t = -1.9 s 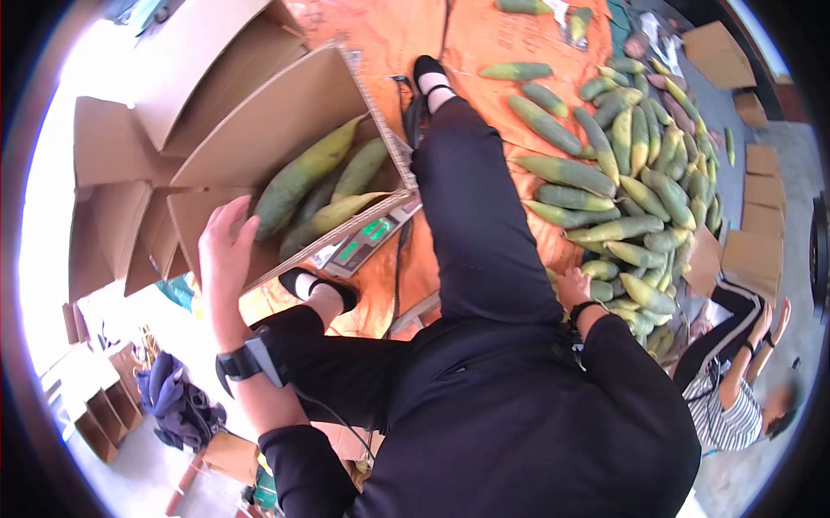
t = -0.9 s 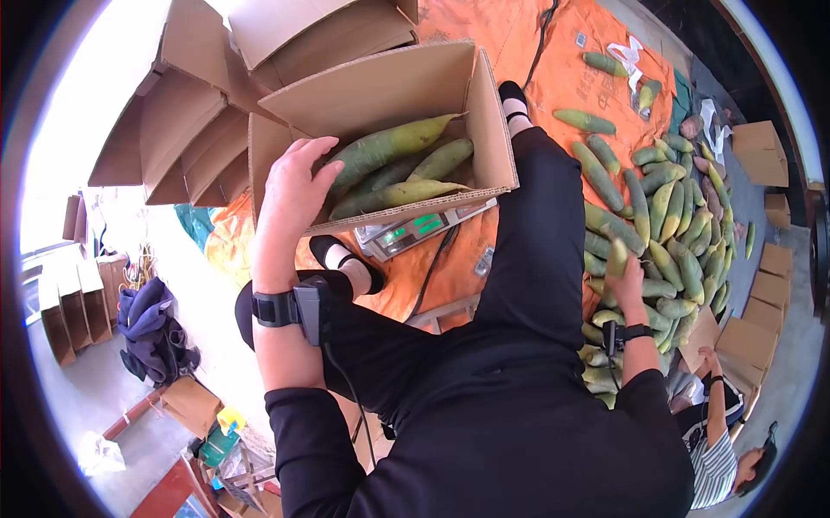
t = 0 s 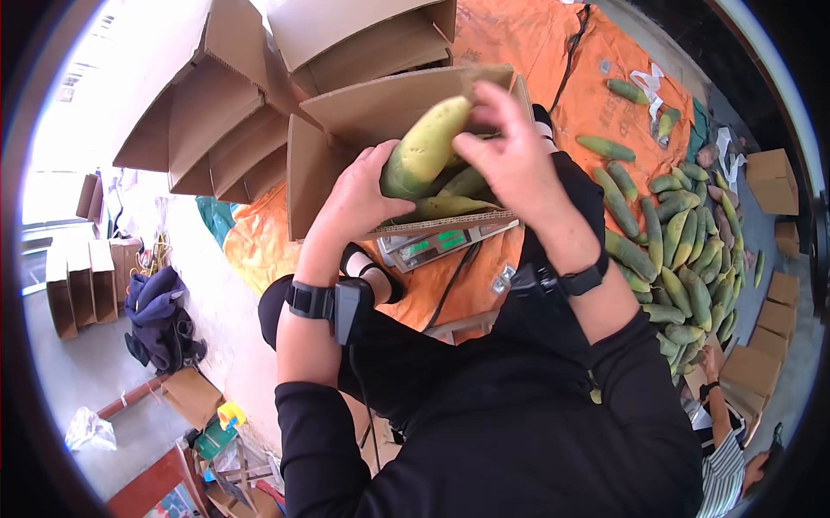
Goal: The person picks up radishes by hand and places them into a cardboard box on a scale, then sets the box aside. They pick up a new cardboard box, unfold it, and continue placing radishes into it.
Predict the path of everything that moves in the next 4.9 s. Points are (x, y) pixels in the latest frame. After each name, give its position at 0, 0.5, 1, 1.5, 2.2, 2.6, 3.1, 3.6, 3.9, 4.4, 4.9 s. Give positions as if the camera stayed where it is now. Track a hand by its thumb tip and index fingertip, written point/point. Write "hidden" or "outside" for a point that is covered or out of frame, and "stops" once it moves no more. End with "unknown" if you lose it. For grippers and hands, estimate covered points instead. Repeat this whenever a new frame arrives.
open cardboard box of radishes: (399, 153) (399, 153) (399, 153) (399, 153) (399, 153) (415, 158) (412, 159) (397, 152) (309, 188) (232, 331) (289, 407)
green and yellow radish: (425, 148) (414, 185) (414, 185) (414, 185) (414, 185) (417, 183) (411, 185) (389, 188) (302, 223) (237, 353) (290, 416)
left hand: (408, 204)/(401, 142) (368, 164)/(370, 132) (347, 158)/(346, 135) (344, 156)/(341, 136) (290, 158)/(257, 136) (310, 177)/(292, 154) (312, 184)/(295, 184) (285, 204)/(281, 204) (232, 251)/(228, 255) (213, 396)/(215, 405) (293, 459)/(296, 465)
right hand: (462, 140)/(477, 95) (547, 111)/(553, 95) (552, 117)/(554, 106) (547, 120)/(548, 110) (531, 128)/(534, 115) (516, 139)/(532, 116) (517, 137)/(537, 137) (513, 115)/(523, 125) (363, 120)/(390, 122) (234, 288)/(243, 278) (269, 385)/(277, 375)

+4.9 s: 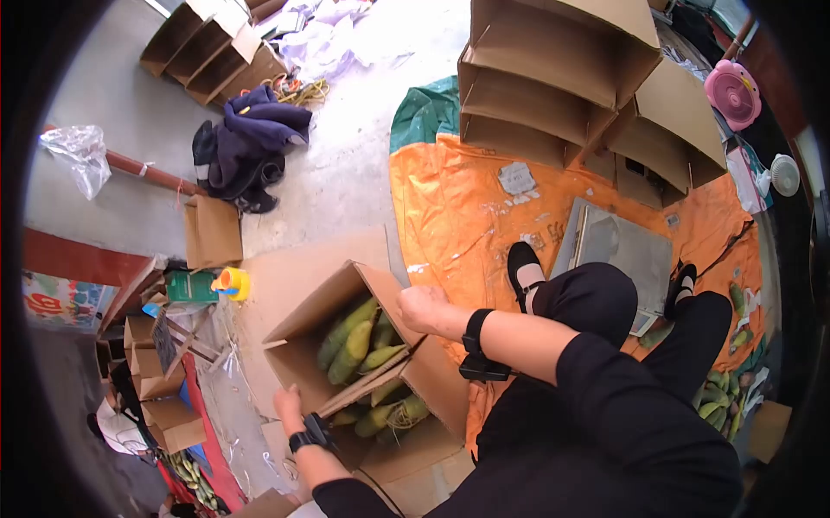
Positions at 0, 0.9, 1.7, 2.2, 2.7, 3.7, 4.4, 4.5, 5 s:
open cardboard box of radishes: (348, 339) (343, 336) (343, 336) (343, 336) (343, 336) (343, 336) (367, 366) (378, 379) (386, 390)
green and yellow radish: (351, 351) (353, 344) (353, 344) (353, 344) (353, 344) hidden (367, 371) (380, 383) (397, 398)
open cardboard box of radishes: (399, 412) (399, 412) (399, 412) (375, 414) (370, 429) (386, 474) stops
left hand: (293, 388)/(287, 394) (388, 391)/(380, 361) (436, 297)/(433, 297) (439, 334)/(434, 328) (439, 360)/(437, 348) (395, 325)/(371, 322) (421, 430)/(412, 434) (441, 442)/(433, 446) (331, 424)/(288, 444)
right hand: (397, 312)/(410, 309) (517, 274)/(515, 275) (538, 264)/(541, 265) (522, 277)/(529, 272) (524, 282)/(528, 276) (529, 277)/(531, 272) stops

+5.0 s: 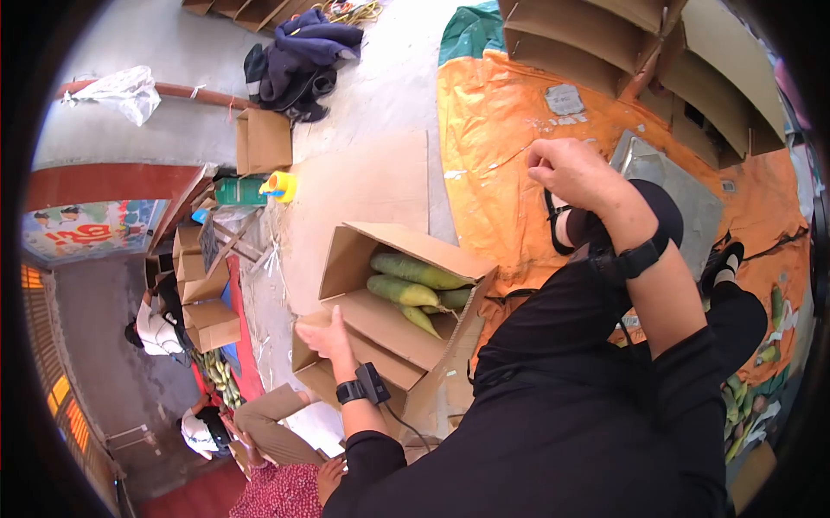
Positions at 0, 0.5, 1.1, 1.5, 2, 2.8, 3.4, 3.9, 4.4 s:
brown cardboard box: (584, 16) (584, 16) (584, 16) (584, 16) (584, 16) (584, 16) (584, 16) outside hidden
left hand: (337, 311)/(293, 326) (346, 316)/(333, 321) (331, 296)/(322, 298) (335, 307)/(332, 311) (335, 328)/(331, 326) (452, 202)/(441, 181) outside outside unknown
right hand: (537, 170)/(540, 168) (543, 171)/(546, 169) (555, 169)/(558, 168) (530, 171)/(535, 167) (539, 175)/(544, 170) (693, 147)/(688, 144) (717, 216)/(716, 214) (714, 220)/(712, 217) (718, 224)/(715, 220)

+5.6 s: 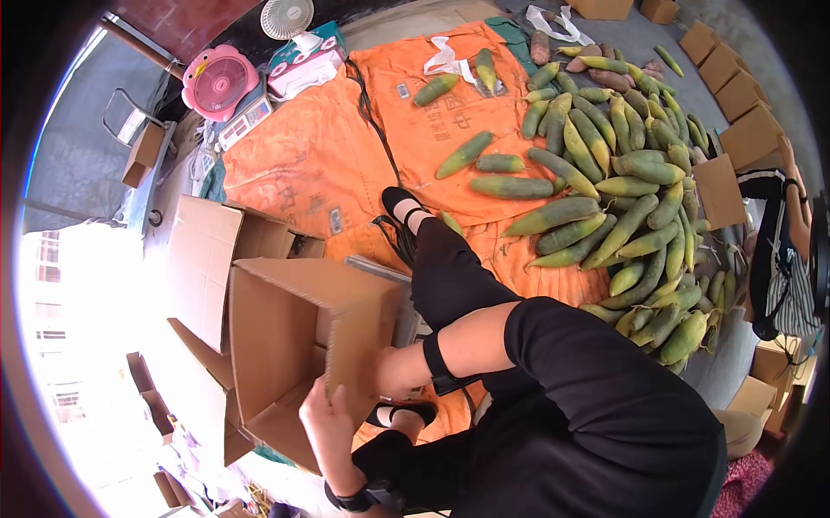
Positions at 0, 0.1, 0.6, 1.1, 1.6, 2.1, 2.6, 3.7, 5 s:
brown cardboard box: (311, 356) (323, 354) (326, 355) (334, 358) (331, 347) (336, 329) (327, 354) (324, 368) (340, 353)
dark green tapered radish: (554, 216) (554, 216) (554, 216) (554, 216) (554, 216) (544, 220) (540, 241) (336, 365) (360, 335)
left hand: (339, 391)/(334, 379) (355, 384)/(349, 371) (361, 393)/(344, 369) (373, 400)/(369, 388) (358, 402)/(346, 375) (386, 401)/(369, 364) (373, 397)/(365, 367) (343, 418)/(300, 387) (363, 383)/(360, 381)
right hand: (399, 388)/(383, 387) (400, 394)/(383, 393) (415, 396)/(400, 393) (416, 465)/(400, 463) (491, 199)/(494, 191) (556, 213)/(554, 203) (559, 258)/(566, 238) (347, 359)/(313, 358) (354, 363)/(351, 357)

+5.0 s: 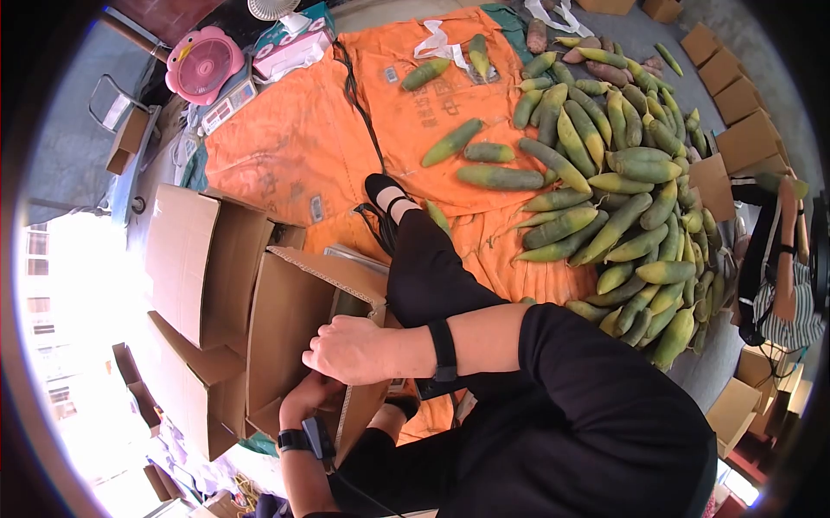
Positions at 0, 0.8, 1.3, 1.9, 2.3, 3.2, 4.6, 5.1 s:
plump green radish: (560, 227) (560, 227) (548, 235) (498, 204) (285, 330) (308, 365) (326, 342) (326, 342)
long green radish: (613, 228) (613, 228) (613, 228) (613, 228) (613, 228) (613, 228) (615, 216) (541, 210)
left hand: (342, 381)/(340, 378) (312, 402)/(294, 376) (301, 394)/(288, 370) (299, 400)/(285, 377) (264, 413)/(257, 385) (299, 389)/(285, 374) (293, 391)/(284, 375) (295, 397)/(284, 376)
right hand: (331, 366)/(328, 359) (441, 192)/(440, 187) (564, 226)/(561, 219) (521, 228)/(518, 197) (321, 299)/(274, 283) (326, 365)/(320, 355) (585, 216)/(579, 228) (537, 198)/(536, 212)

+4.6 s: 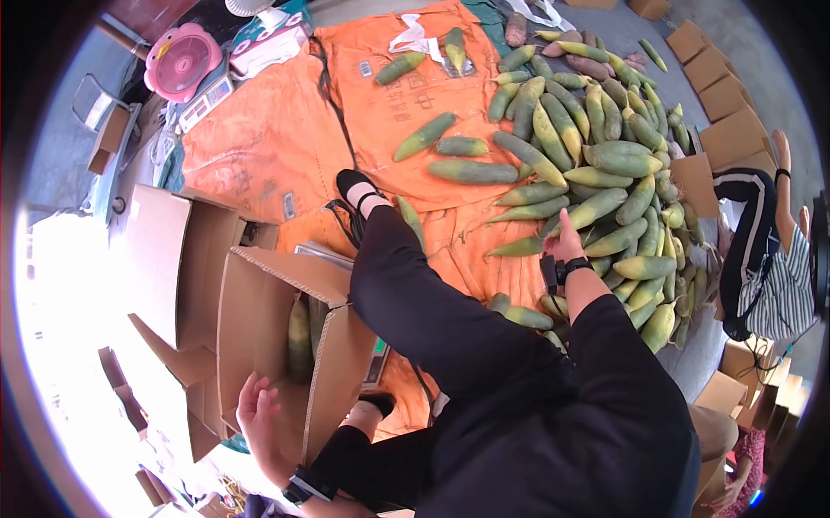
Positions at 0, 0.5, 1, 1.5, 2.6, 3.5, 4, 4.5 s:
long green radish: (590, 211) (499, 212) (197, 356) (274, 395) hidden (347, 348) stops
pale yellow-green radish: hidden hidden hidden hidden (528, 239) (528, 240) (430, 187) (251, 234)
left hand: (263, 391)/(254, 375) (265, 397)/(254, 376) (206, 435)/(206, 398) (287, 439)/(269, 401) (294, 404)/(280, 377) (292, 408)/(277, 382) (284, 411)/(267, 389) (268, 410)/(250, 390)
right hand: (560, 211)/(554, 222) (505, 193)/(505, 208) (321, 320)/(299, 286) (273, 354)/(267, 349) (503, 260)/(502, 256) (476, 251)/(478, 249) (440, 179)/(439, 175) (207, 244)/(195, 229)

